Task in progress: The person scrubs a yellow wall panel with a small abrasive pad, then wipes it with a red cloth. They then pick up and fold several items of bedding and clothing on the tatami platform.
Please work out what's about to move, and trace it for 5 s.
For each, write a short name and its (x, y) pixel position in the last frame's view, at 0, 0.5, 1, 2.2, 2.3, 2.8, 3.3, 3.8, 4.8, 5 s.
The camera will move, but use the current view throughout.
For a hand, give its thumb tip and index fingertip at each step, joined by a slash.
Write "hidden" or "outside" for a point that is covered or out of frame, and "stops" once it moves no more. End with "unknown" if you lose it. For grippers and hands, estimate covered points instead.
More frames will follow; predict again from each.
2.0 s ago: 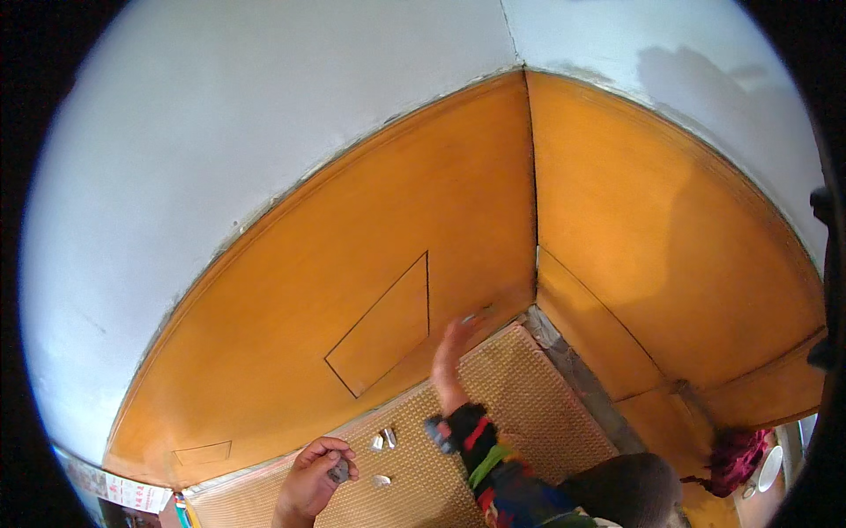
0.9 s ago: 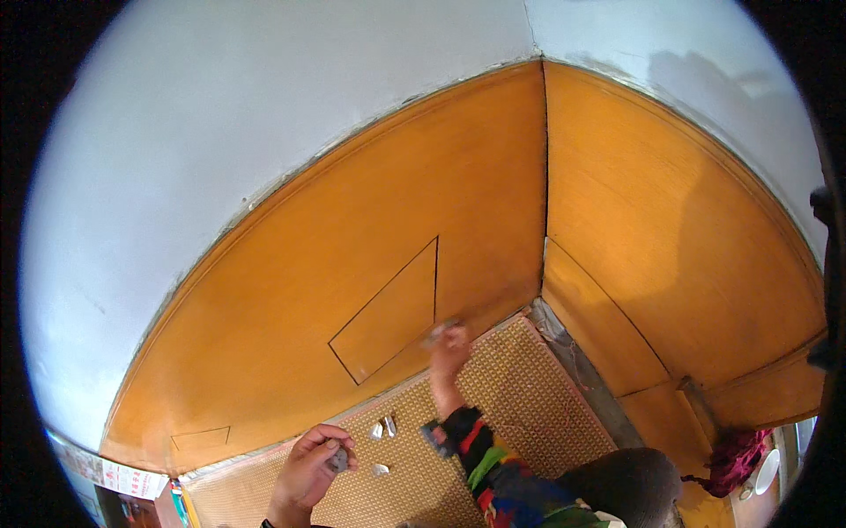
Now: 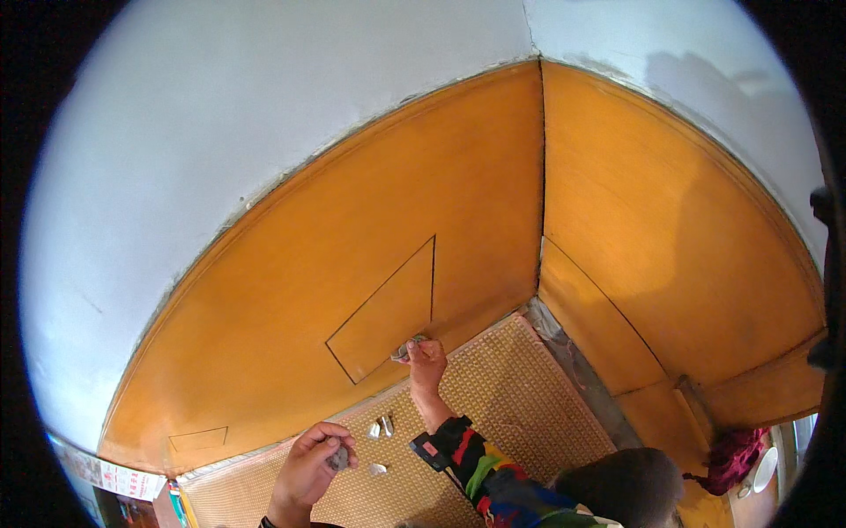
small gray scrubbing pad: (408, 348) (424, 337) (434, 325) (497, 301) (502, 298) (498, 302) (507, 296) (489, 297) (438, 304) (452, 326)
right hand: (417, 334)/(422, 339) (428, 329)/(431, 332) (436, 316)/(439, 317) (492, 297)/(489, 297) (503, 293)/(499, 291) (504, 296)/(501, 297) (513, 283)/(512, 284) (495, 277)/(497, 275) (440, 310)/(447, 306) (446, 314)/(451, 310)

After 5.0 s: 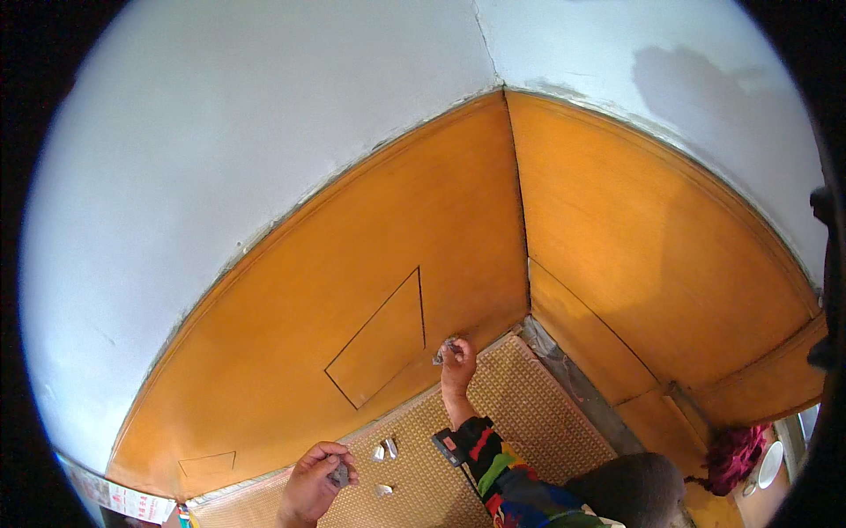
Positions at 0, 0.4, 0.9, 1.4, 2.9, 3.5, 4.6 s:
small gray scrubbing pad: (447, 350) (444, 310) (441, 330) (462, 332) (466, 293) (446, 217) (491, 230)
right hand: (441, 338)/(446, 334) (437, 310)/(443, 304) (436, 319)/(440, 314) (456, 315)/(460, 309) (466, 295)/(473, 290) (449, 232)/(458, 225) (493, 206)/(495, 207)

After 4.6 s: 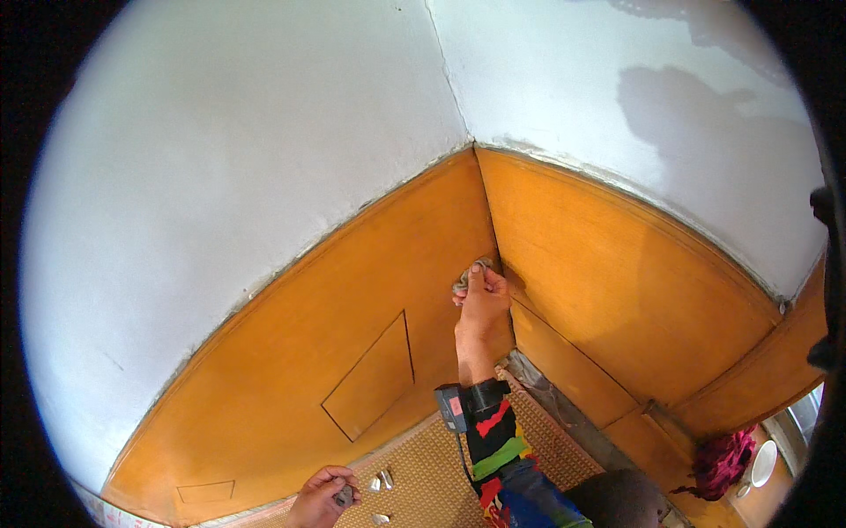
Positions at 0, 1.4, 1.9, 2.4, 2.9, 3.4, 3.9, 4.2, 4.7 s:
small gray scrubbing pad: (472, 273) (374, 249) (328, 282) (275, 326) (222, 365) (265, 384) (349, 339) (378, 329) (368, 348)
dark gray abrasive wad: (344, 496) (346, 498) (349, 495) (317, 476) (301, 467) (296, 463) stops
left hand: (335, 481)/(341, 473) (336, 483)/(345, 477) (344, 480)/(353, 473) (307, 460)/(310, 452) (289, 455)/(289, 447) (282, 450)/(281, 443) (277, 451)/(275, 445) (278, 450)/(276, 443) (282, 449)/(281, 442)
right hand: (473, 250)/(475, 251) (368, 273)/(370, 268) (337, 303)/(332, 289) (286, 344)/(279, 334) (241, 381)/(226, 373) (281, 387)/(272, 381) (339, 359)/(345, 354) (370, 346)/(374, 341) (362, 367)/(359, 361)

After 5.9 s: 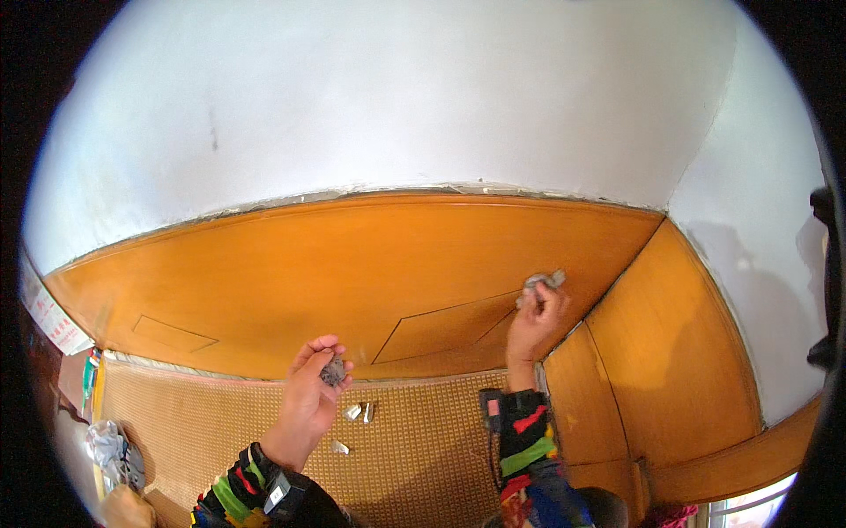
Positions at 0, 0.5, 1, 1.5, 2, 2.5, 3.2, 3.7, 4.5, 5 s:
small gray scrubbing pad: (543, 281) (514, 298) (465, 301) (363, 330) (359, 338) (373, 283) (380, 329) (504, 303) (449, 338) (472, 335)
dark gray abrasive wad: (333, 372) (326, 375) (318, 374) (310, 368) (312, 370) (310, 372) (312, 369) (301, 371) stops
left hand: (326, 350)/(329, 340) (322, 355)/(325, 345) (313, 353)/(315, 344) (304, 348)/(307, 340) (305, 349)/(307, 341) (303, 350)/(306, 342) (305, 350)/(307, 341) (295, 351)/(297, 342) stops
right hand: (523, 296)/(526, 290) (489, 305)/(494, 303) (450, 310)/(450, 303) (375, 333)/(368, 325) (369, 338)/(359, 330) (371, 312)/(367, 302) (397, 337)/(390, 329) (479, 315)/(484, 311) (450, 341)/(451, 339) (458, 346)/(459, 345)

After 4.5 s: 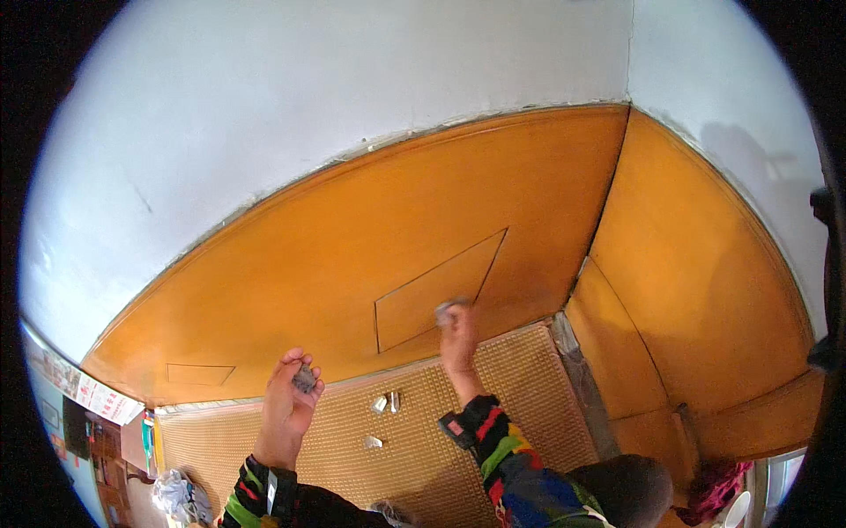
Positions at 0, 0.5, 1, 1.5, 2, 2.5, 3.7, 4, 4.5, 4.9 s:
small gray scrubbing pad: (449, 310) (474, 301) (485, 303) (441, 325) (449, 322) (389, 356) (411, 355) (412, 356) (366, 364) (465, 344)
dark gray abrasive wad: (304, 379) (298, 381) (298, 383) (304, 383) (301, 385) (293, 383) (303, 398) hidden hidden hidden
left hand: (295, 360)/(296, 353) (291, 363)/(291, 355) (290, 365)/(290, 356) (296, 364)/(296, 355) (292, 367)/(293, 358) (283, 367)/(283, 358) (302, 383)/(306, 375) (359, 454)/(368, 454) (352, 455)/(363, 455) (360, 444)/(370, 443)
right hand: (451, 313)/(452, 310) (463, 315)/(464, 314) (469, 309)/(473, 315) (453, 312)/(460, 313) (450, 318)/(457, 320) (390, 352)/(397, 354) (431, 346)/(425, 345) (422, 350)/(418, 348) (371, 359)/(368, 358) (474, 339)/(467, 338)

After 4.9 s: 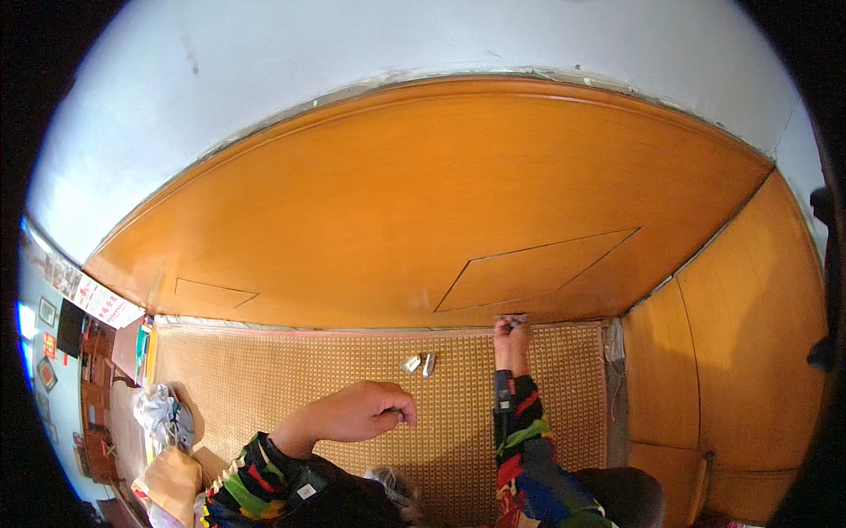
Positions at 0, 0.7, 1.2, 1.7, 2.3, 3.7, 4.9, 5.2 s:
small gray scrubbing pad: (512, 319) (553, 322) (512, 320) (576, 303) (543, 299) (637, 281) (685, 249) (694, 239)
dark gray abrasive wad: hidden hidden hidden hidden (432, 397) (414, 398) stops
left hand: (399, 420)/(410, 420) (419, 413)/(433, 415) (432, 409)/(443, 408) (437, 403)/(447, 405) (441, 402)/(451, 402) (423, 392)/(429, 394) stops
right hand: (521, 316)/(515, 313) (559, 318)/(555, 312) (506, 305)/(514, 314) (567, 297)/(575, 301) (522, 293)/(546, 294) (614, 274)/(630, 282) (640, 238)/(663, 246) (652, 228)/(677, 232)

